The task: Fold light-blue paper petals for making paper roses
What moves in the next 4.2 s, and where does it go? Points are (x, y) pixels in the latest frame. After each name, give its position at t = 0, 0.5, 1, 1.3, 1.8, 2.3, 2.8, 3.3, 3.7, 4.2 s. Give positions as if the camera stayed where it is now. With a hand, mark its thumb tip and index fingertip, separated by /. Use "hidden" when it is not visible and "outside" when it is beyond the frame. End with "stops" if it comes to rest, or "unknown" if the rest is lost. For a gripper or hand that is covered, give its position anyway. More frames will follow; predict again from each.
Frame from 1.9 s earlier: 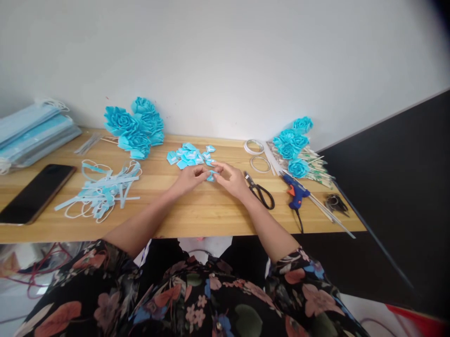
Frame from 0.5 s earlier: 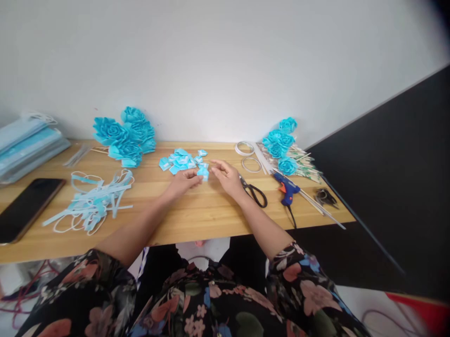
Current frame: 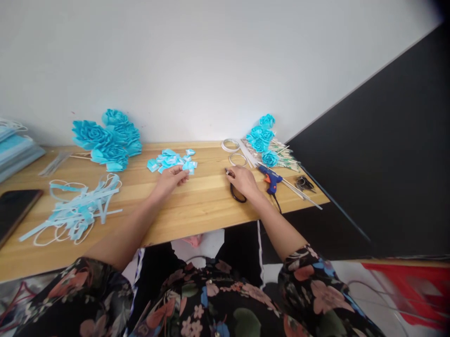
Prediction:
right hand: (230, 175)/(229, 174) (229, 172)/(229, 175) (229, 172)/(230, 176) (231, 172)/(230, 174) (225, 166)/(223, 167) (198, 164)/(194, 167) (197, 165)/(197, 170) (195, 167)/(195, 171) (195, 171)/(189, 170) (193, 170)/(190, 158)

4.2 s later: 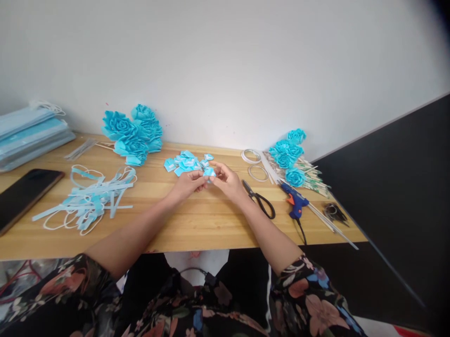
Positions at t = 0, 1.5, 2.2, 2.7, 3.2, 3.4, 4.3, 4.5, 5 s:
folded light-blue paper petal: (209, 172) (199, 165) hidden hidden hidden hidden hidden hidden hidden
black scissors: (259, 199) (259, 199) (255, 202) (280, 193) (252, 194) (258, 198) stops
pile of light-blue paper petals: (186, 163) (186, 163) (186, 163) (186, 163) (186, 163) (186, 163) (190, 164) (191, 165) (204, 193)
left hand: (211, 177)/(205, 183) (194, 165)/(194, 172) (191, 160)/(189, 153) (276, 297)/(278, 274) (253, 300)/(251, 301) (240, 281)/(241, 283) (178, 162)/(174, 148) (183, 161)/(180, 150) (201, 181)/(204, 177)
right hand: (211, 177)/(209, 163) (221, 172)/(213, 164) (256, 206)/(257, 198) (279, 198)/(280, 184) (249, 195)/(245, 188) (223, 186)/(221, 180) (211, 160)/(212, 153) (202, 157)/(204, 148) (205, 181)/(201, 177)

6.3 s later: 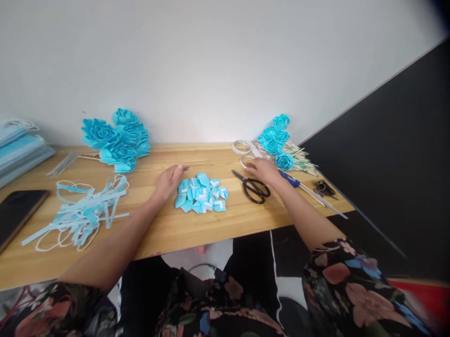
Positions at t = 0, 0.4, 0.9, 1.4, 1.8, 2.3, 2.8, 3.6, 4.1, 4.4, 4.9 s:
right hand: (247, 168)/(248, 166) (237, 153)/(241, 153) (236, 151)/(239, 151) (236, 151)/(241, 153) (238, 152)/(240, 153) (237, 152)/(241, 153) (255, 157)/(253, 158) (237, 151)/(240, 153) (236, 150)/(240, 152) (251, 153)/(251, 154) (252, 170)/(252, 170)

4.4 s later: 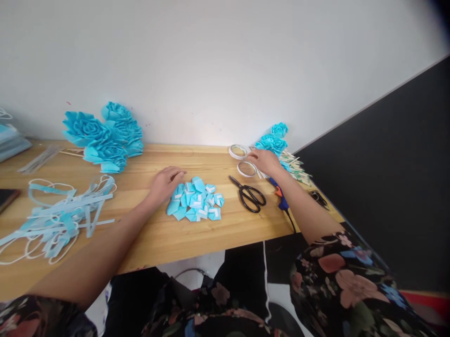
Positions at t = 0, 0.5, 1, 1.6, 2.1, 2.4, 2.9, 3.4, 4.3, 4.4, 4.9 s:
black scissors: (247, 195) (247, 195) (246, 195) (258, 203) (263, 202) stops
blue paper rose on a stick: (82, 129) (82, 129) (82, 129) (82, 129) (82, 129) (82, 129) (82, 129) (82, 129) (61, 111) (72, 114) (86, 128)
left hand: (183, 172)/(186, 174) (183, 172)/(186, 174) (183, 173)/(186, 175) (181, 171)/(186, 173) (194, 185)/(200, 177) (185, 173)/(190, 164) (171, 165)/(168, 143) (103, 149)/(47, 106) (78, 118)/(13, 70) (88, 126)/(37, 75) (101, 142)/(63, 93)
right hand: (249, 158)/(249, 159) (249, 176)/(248, 176) (250, 199)/(246, 188) (252, 204)/(250, 187) (198, 214)/(196, 175) (198, 181)/(188, 166) (201, 175)/(195, 166) (199, 177)/(194, 168) stops

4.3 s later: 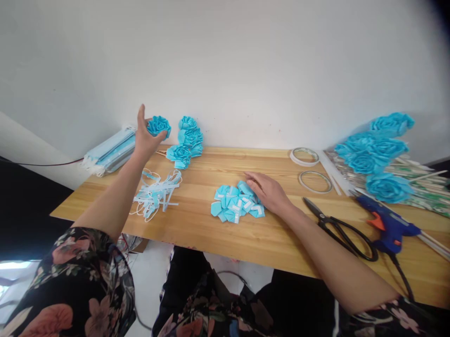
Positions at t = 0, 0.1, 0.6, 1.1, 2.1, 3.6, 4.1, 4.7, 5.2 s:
blue paper rose on a stick: (159, 127) (164, 129) (169, 137) (169, 138) (150, 123) (152, 128) (156, 133) (151, 117) (155, 121)
left hand: (166, 131)/(143, 106) (171, 135)/(151, 107) (177, 146)/(161, 115) (160, 147)/(162, 143) (154, 131)/(155, 125) (154, 131)/(151, 136) (149, 137)/(148, 143) (149, 138)/(152, 140) (152, 138)/(155, 139)

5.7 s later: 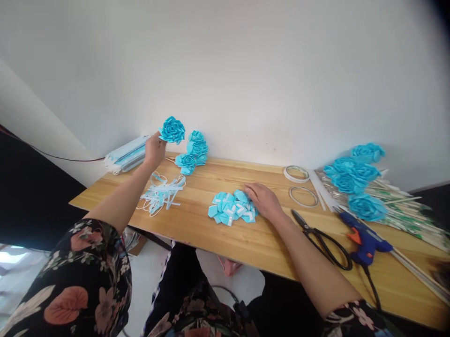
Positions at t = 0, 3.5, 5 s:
blue paper rose on a stick: (172, 130) (175, 141) (181, 148)
left hand: (164, 140)/(166, 143) (171, 151)/(173, 153) (173, 154)/(174, 156)

